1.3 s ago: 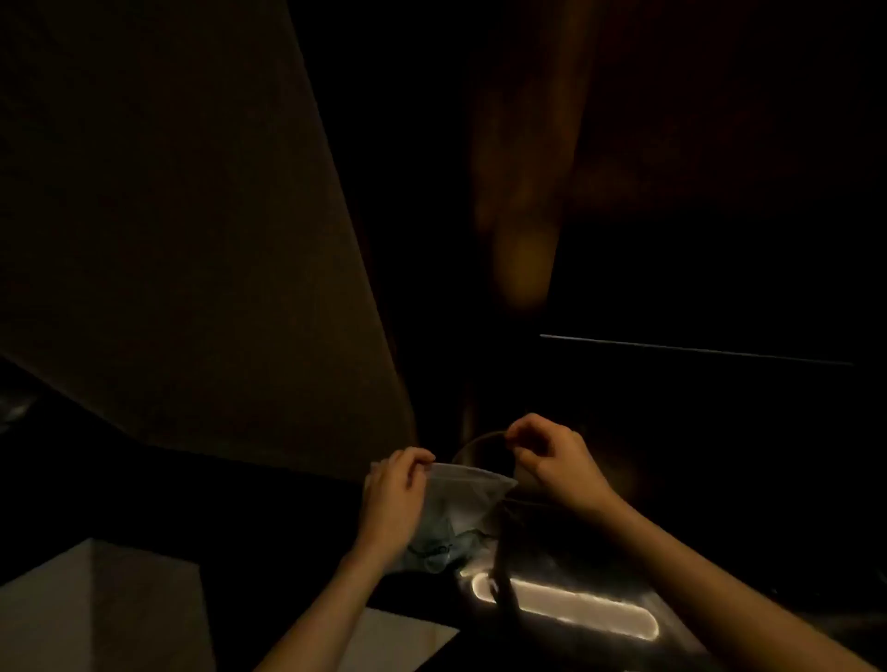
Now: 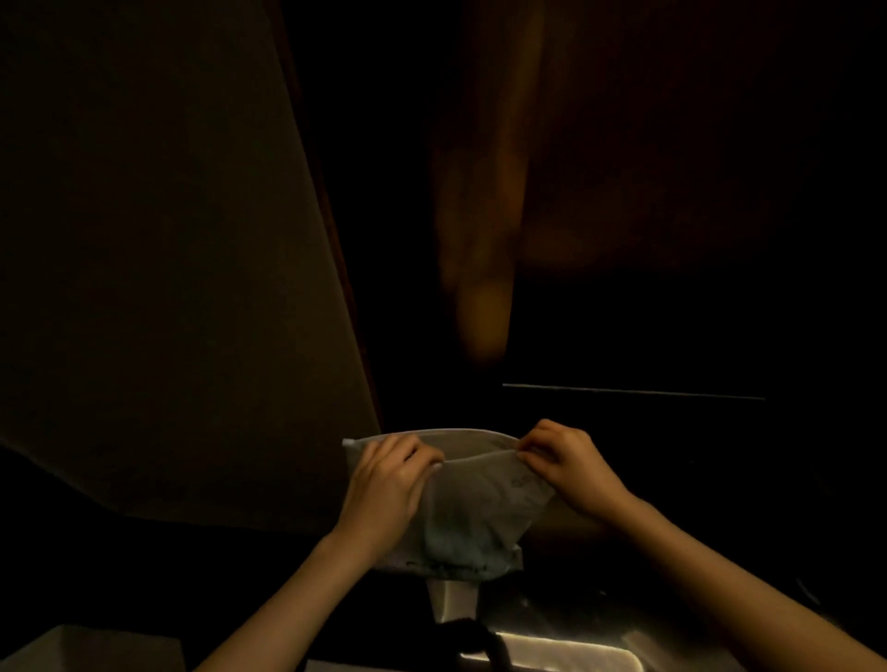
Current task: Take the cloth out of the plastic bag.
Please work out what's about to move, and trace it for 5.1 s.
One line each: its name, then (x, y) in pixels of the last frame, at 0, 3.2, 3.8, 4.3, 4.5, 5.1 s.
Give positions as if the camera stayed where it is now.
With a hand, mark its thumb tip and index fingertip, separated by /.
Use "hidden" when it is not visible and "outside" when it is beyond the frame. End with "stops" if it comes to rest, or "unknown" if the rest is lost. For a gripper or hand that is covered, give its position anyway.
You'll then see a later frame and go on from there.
translucent plastic zip bag: (446, 502) hidden hidden outside outside outside
light blue cleaning cloth: (464, 543) outside outside outside outside outside
left hand: (437, 461)/(441, 461) outside outside outside outside outside
right hand: (517, 452)/(515, 449) outside outside unknown

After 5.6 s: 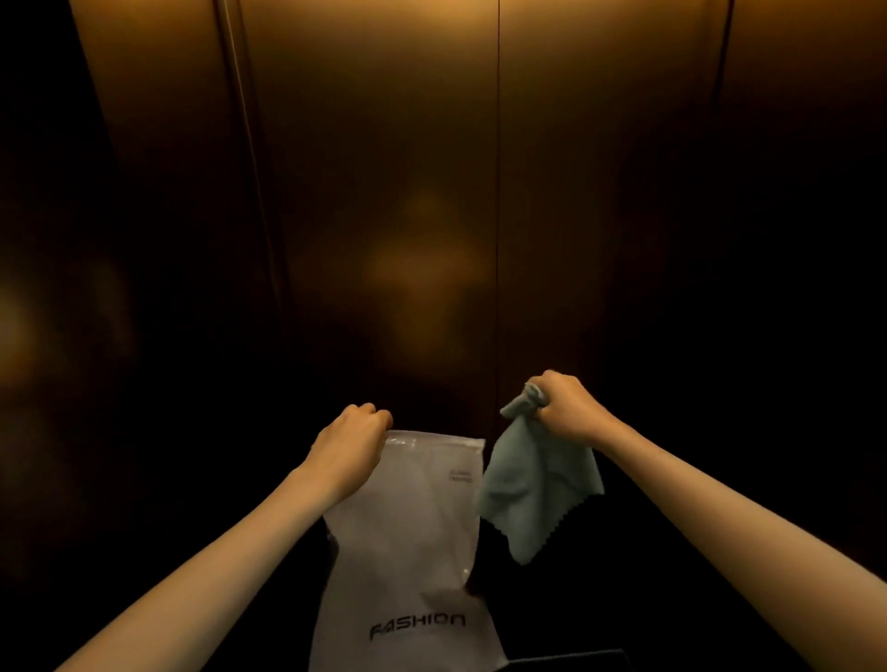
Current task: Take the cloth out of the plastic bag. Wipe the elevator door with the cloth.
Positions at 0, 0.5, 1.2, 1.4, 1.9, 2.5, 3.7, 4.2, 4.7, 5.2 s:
translucent plastic zip bag: (409, 554) (425, 595) outside outside outside outside hidden hidden hidden hidden
light blue cleaning cloth: (536, 478) (503, 497) outside outside outside outside (503, 333) (492, 272) (490, 280) (487, 257)
left hand: (381, 422)/(387, 417) (389, 497)/(387, 504) outside outside outside outside (473, 305)/(470, 307) (460, 266)/(466, 251) (469, 279)/(470, 268) (469, 269)/(475, 245)
right hand: (540, 406)/(526, 412) (498, 445)/(491, 446) outside outside outside outside (527, 310)/(514, 300) (520, 282)/(518, 256) (505, 282)/(509, 278) (498, 260)/(498, 244)

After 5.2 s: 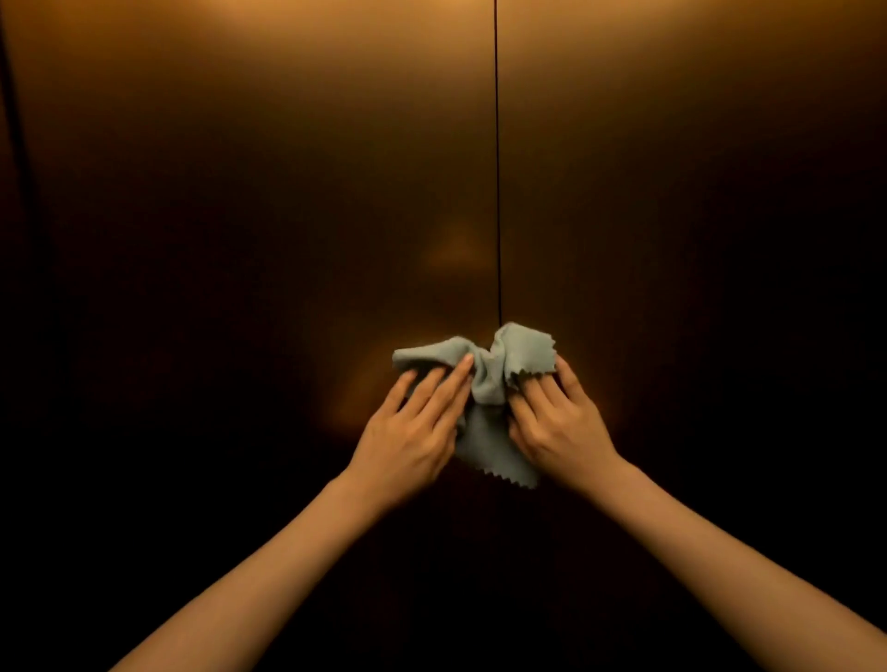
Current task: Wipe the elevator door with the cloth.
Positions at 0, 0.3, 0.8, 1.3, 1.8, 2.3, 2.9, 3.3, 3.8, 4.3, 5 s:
light blue cleaning cloth: (488, 395) (487, 330) (483, 321) (463, 304) (478, 273) (482, 239) (477, 97) outside (485, 149) (481, 33) outside
left hand: (451, 422)/(462, 371) (451, 355)/(459, 306) (442, 330)/(457, 287) (421, 307)/(434, 287) (428, 297)/(444, 266) (438, 269)/(448, 232) (438, 131)/(450, 92) (439, 8)/outside (440, 188)/(442, 153) (432, 64)/(434, 30) outside
right hand: (512, 400)/(512, 368) (515, 341)/(516, 311) (498, 326)/(509, 301) (476, 322)/(492, 291) (508, 270)/(495, 244) (513, 238)/(496, 211) (508, 91)/(493, 66) outside (516, 144)/(501, 128) (511, 30)/(498, 15) outside

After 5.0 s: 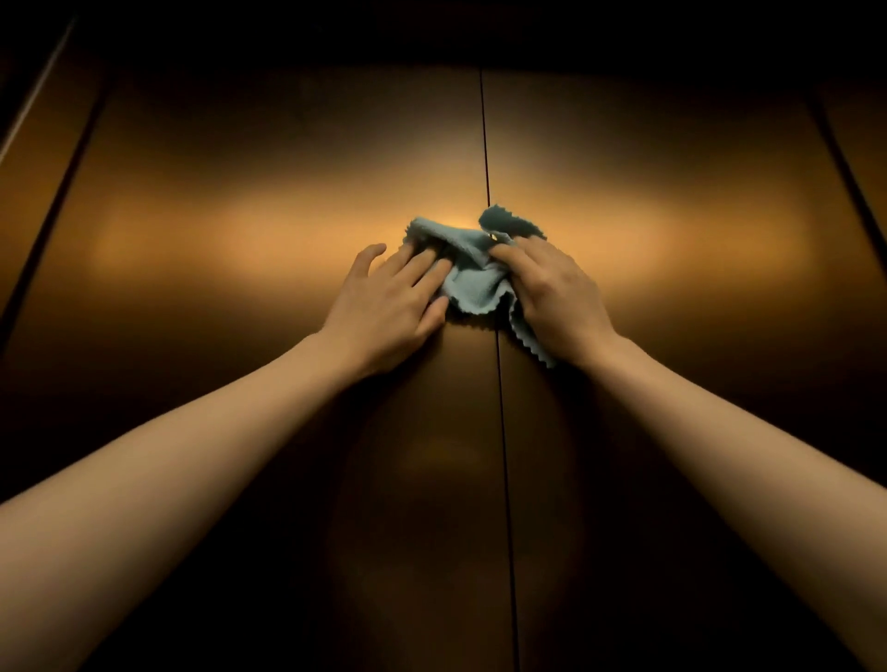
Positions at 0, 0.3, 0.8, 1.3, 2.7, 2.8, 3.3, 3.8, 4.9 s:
light blue cleaning cloth: (478, 272) (491, 401) (505, 505) (518, 652) outside outside outside outside outside
left hand: (444, 295)/(440, 260) (449, 427)/(439, 386) (455, 569)/(448, 507) outside/(469, 657) outside outside outside outside unknown
right hand: (509, 272)/(494, 254) (528, 406)/(513, 378) (548, 506)/(525, 471) outside/(542, 630) outside outside outside outside outside

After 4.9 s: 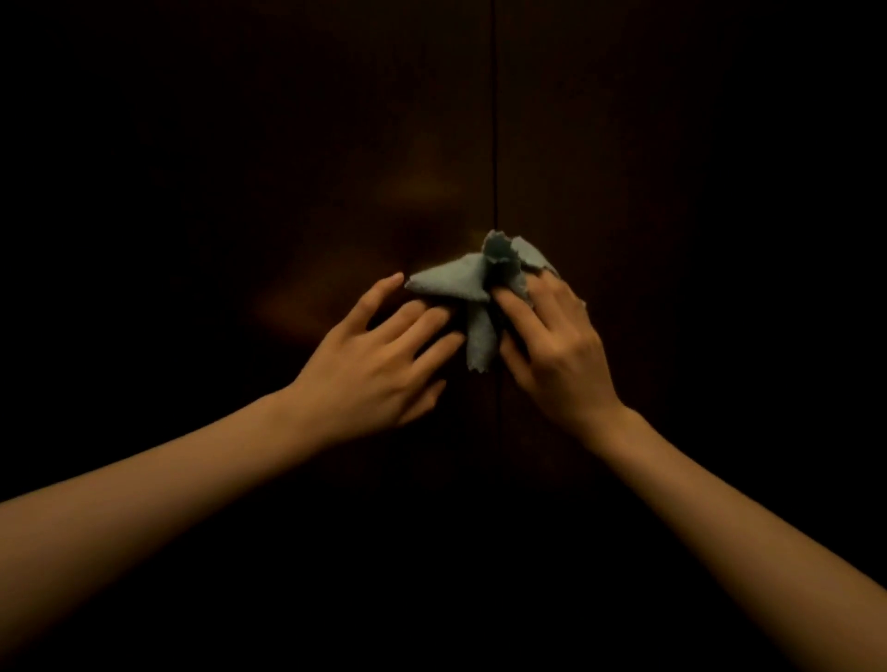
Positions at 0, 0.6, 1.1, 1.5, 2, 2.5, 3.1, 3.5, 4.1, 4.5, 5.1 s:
light blue cleaning cloth: (482, 284) (477, 422) (482, 529) (490, 605) outside outside outside outside outside outside outside
left hand: (435, 370)/(439, 327) (439, 505)/(433, 453) (447, 613)/(447, 565) outside/(455, 647) outside outside outside outside outside outside outside
right hand: (509, 322)/(502, 278) (503, 451)/(495, 410) (504, 553)/(497, 520) (508, 629)/(502, 599) outside outside outside outside outside outside outside

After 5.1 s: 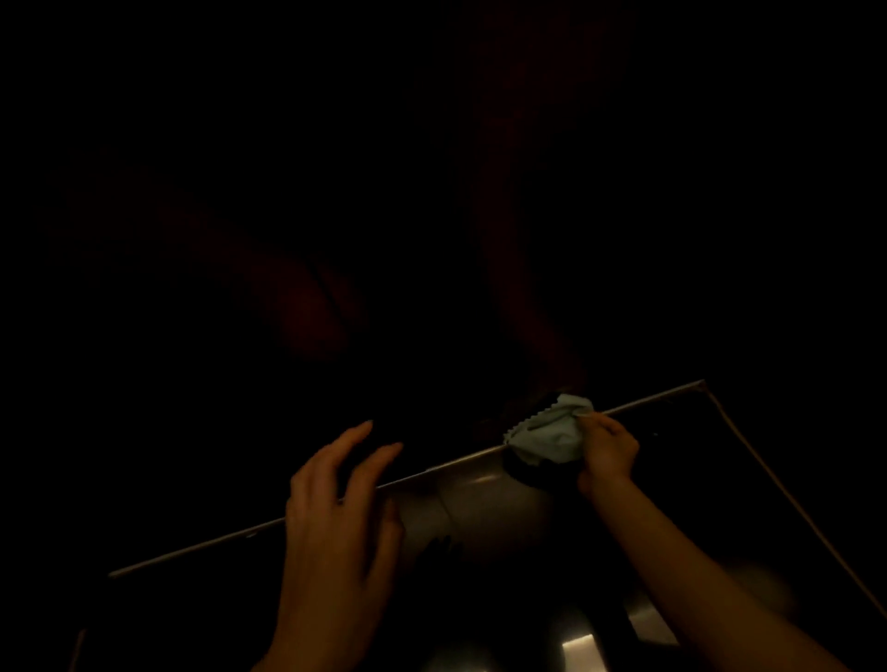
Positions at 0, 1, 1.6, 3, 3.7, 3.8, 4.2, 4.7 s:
light blue cleaning cloth: (552, 432) (626, 404) (650, 403) outside (882, 191) (876, 192) (855, 221) (862, 216)
left hand: (397, 508)/(407, 445) (449, 426)/(489, 354) (515, 388)/(581, 299) (567, 292)/(647, 147) (577, 225)/(650, 102) (580, 218)/(644, 105) (584, 212)/(653, 105) (585, 211)/(656, 104)
right hand: (581, 416)/(581, 414) (658, 385)/(655, 384) (685, 392)/(669, 381) outside outside outside outside outside

